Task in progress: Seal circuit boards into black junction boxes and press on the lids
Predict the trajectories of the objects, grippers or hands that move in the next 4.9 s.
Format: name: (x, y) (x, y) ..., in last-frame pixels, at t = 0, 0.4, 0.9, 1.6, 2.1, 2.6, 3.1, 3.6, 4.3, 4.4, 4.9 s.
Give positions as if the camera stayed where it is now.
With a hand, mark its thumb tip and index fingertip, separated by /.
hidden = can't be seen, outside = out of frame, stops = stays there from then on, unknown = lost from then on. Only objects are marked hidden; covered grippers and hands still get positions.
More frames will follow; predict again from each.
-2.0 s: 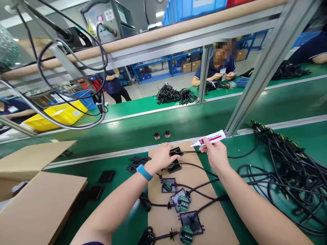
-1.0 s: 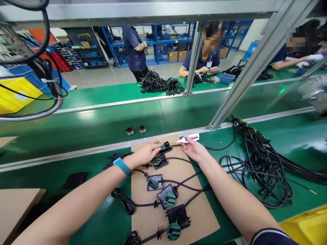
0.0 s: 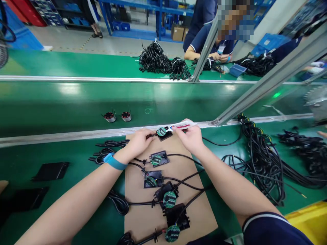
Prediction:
white glue tube: (182, 125) (171, 122) (170, 123) (171, 124) (166, 123) (164, 124) (169, 127) (174, 131) (159, 142) (159, 143) (163, 145)
left hand: (154, 137)/(156, 136) (154, 137)/(156, 135) (153, 137)/(156, 136) (153, 137)/(156, 136) (153, 137)/(156, 135) (154, 137)/(156, 136) (154, 137)/(156, 136) (154, 137)/(157, 136) (140, 166)/(145, 163) stops
right hand: (173, 127)/(173, 130) (164, 124)/(168, 131) (164, 124)/(167, 130) (166, 126)/(170, 132) (160, 124)/(162, 130) (159, 125)/(161, 130) (163, 127)/(165, 133) (168, 132)/(171, 137) (155, 149)/(158, 153) (155, 149)/(157, 153) (159, 152)/(164, 156)

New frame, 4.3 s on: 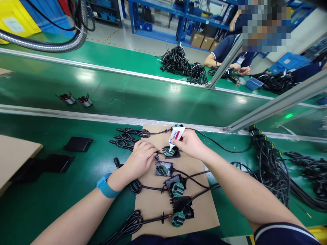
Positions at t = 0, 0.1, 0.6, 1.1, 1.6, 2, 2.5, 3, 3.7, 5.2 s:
white glue tube: (176, 135) (176, 136) (180, 139) (173, 137) (174, 139) (178, 142) (203, 142) (192, 144) (213, 159) (171, 165)
black junction box with wired circuit board: (171, 152) (170, 152) (171, 152) (171, 153) (171, 152) (171, 152) (170, 151) (173, 142) stops
left hand: (155, 153)/(159, 152) (155, 153)/(159, 152) (155, 154)/(159, 152) (155, 153)/(159, 152) (155, 154)/(159, 152) (155, 154)/(158, 152) (157, 151)/(157, 151) (155, 153)/(159, 151) (156, 170)/(160, 168) (153, 171)/(158, 168)
right hand: (172, 140)/(173, 144) (171, 140)/(173, 145) (176, 144)/(179, 148) (168, 142)/(169, 146) (170, 144)/(174, 149) (174, 147)/(180, 152) (190, 146)/(191, 145) (184, 144)/(185, 141) (197, 161)/(197, 160) (163, 166)/(169, 175)

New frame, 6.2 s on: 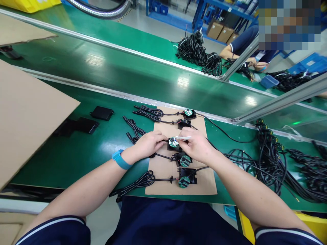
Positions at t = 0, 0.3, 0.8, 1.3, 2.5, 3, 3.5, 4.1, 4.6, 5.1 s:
white glue tube: (183, 138) (190, 140) (225, 163) (209, 174) (200, 178) (202, 179) (210, 182) (228, 225) (210, 224) (215, 229)
left hand: (165, 142)/(169, 140) (164, 142)/(169, 141) (167, 141)/(170, 139) (165, 156)/(164, 154) (164, 156)/(162, 158) (164, 155)/(162, 157) (165, 155)/(162, 157) (169, 185)/(172, 180) (167, 181)/(170, 178) (168, 181)/(171, 179)
right hand: (179, 139)/(184, 145) (183, 140)/(186, 146) (209, 161)/(210, 162) (197, 165)/(195, 167) (190, 169)/(188, 169) (194, 171)/(191, 170) (198, 173)/(197, 172) (211, 197)/(209, 199) (199, 200)/(195, 198) (204, 203)/(201, 203)

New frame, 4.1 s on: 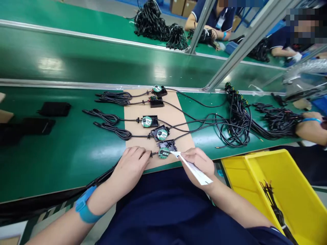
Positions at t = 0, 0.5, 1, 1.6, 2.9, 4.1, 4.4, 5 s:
white glue tube: (195, 170) (182, 171) (186, 173) (176, 177) (196, 176) (204, 97) stops
left hand: (148, 160)/(151, 155) (146, 157)/(150, 154) (147, 157)/(151, 155) (149, 158)/(151, 156) (148, 158)/(150, 155) (158, 164)/(160, 157) (161, 156)/(160, 160) (166, 149)/(160, 145)
right hand: (185, 157)/(183, 159) (175, 162)/(168, 160) (180, 163)/(174, 163) (170, 167)/(163, 168) (185, 163)/(183, 165) (180, 144)/(177, 147) (191, 157)/(183, 155) (186, 162)/(181, 163)

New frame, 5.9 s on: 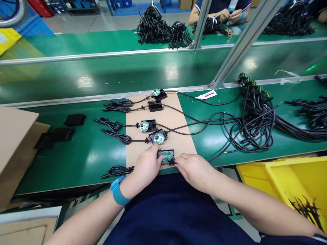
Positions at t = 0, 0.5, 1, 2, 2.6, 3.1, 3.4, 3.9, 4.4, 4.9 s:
black junction box with wired circuit board: (167, 157) (167, 158) (168, 158) (170, 160) (164, 158) (163, 158) (163, 159) (163, 159) (163, 161) (164, 164)
left hand: (161, 156)/(160, 153) (161, 157)/(160, 155) (161, 157)/(161, 154) (166, 161)/(160, 153) (154, 162)/(150, 169) (155, 160)/(155, 163) (154, 161)/(155, 164) (153, 163)/(156, 163) (154, 166)/(157, 161) (150, 163)/(152, 153)
right hand: (179, 164)/(178, 167) (180, 157)/(180, 160) (182, 160)/(181, 162) (178, 164)/(167, 165) (172, 164)/(169, 163) (173, 165)/(169, 164) (175, 164)/(163, 158) (168, 164)/(161, 159) (168, 167)/(163, 159) (169, 161)/(163, 152)

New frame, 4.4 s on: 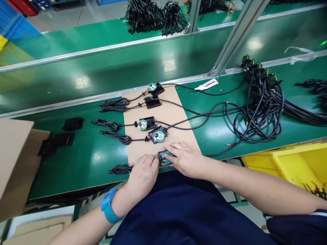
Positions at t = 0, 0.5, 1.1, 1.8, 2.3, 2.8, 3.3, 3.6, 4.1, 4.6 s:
left hand: (156, 164)/(159, 159) (151, 162)/(153, 152) (143, 145)/(142, 143) (147, 141)/(144, 143) (152, 149)/(157, 139) (148, 150)/(158, 139) (149, 150)/(158, 138) (149, 150)/(158, 139) (151, 150)/(158, 138) (146, 149)/(148, 143)
right hand: (170, 164)/(165, 156) (170, 159)/(164, 150) (171, 132)/(168, 133) (169, 137)/(171, 141) (166, 136)/(171, 141) (166, 133)/(167, 137) (169, 136)/(169, 137) (170, 137)/(171, 138) (166, 139)/(161, 134) (162, 142)/(163, 142)

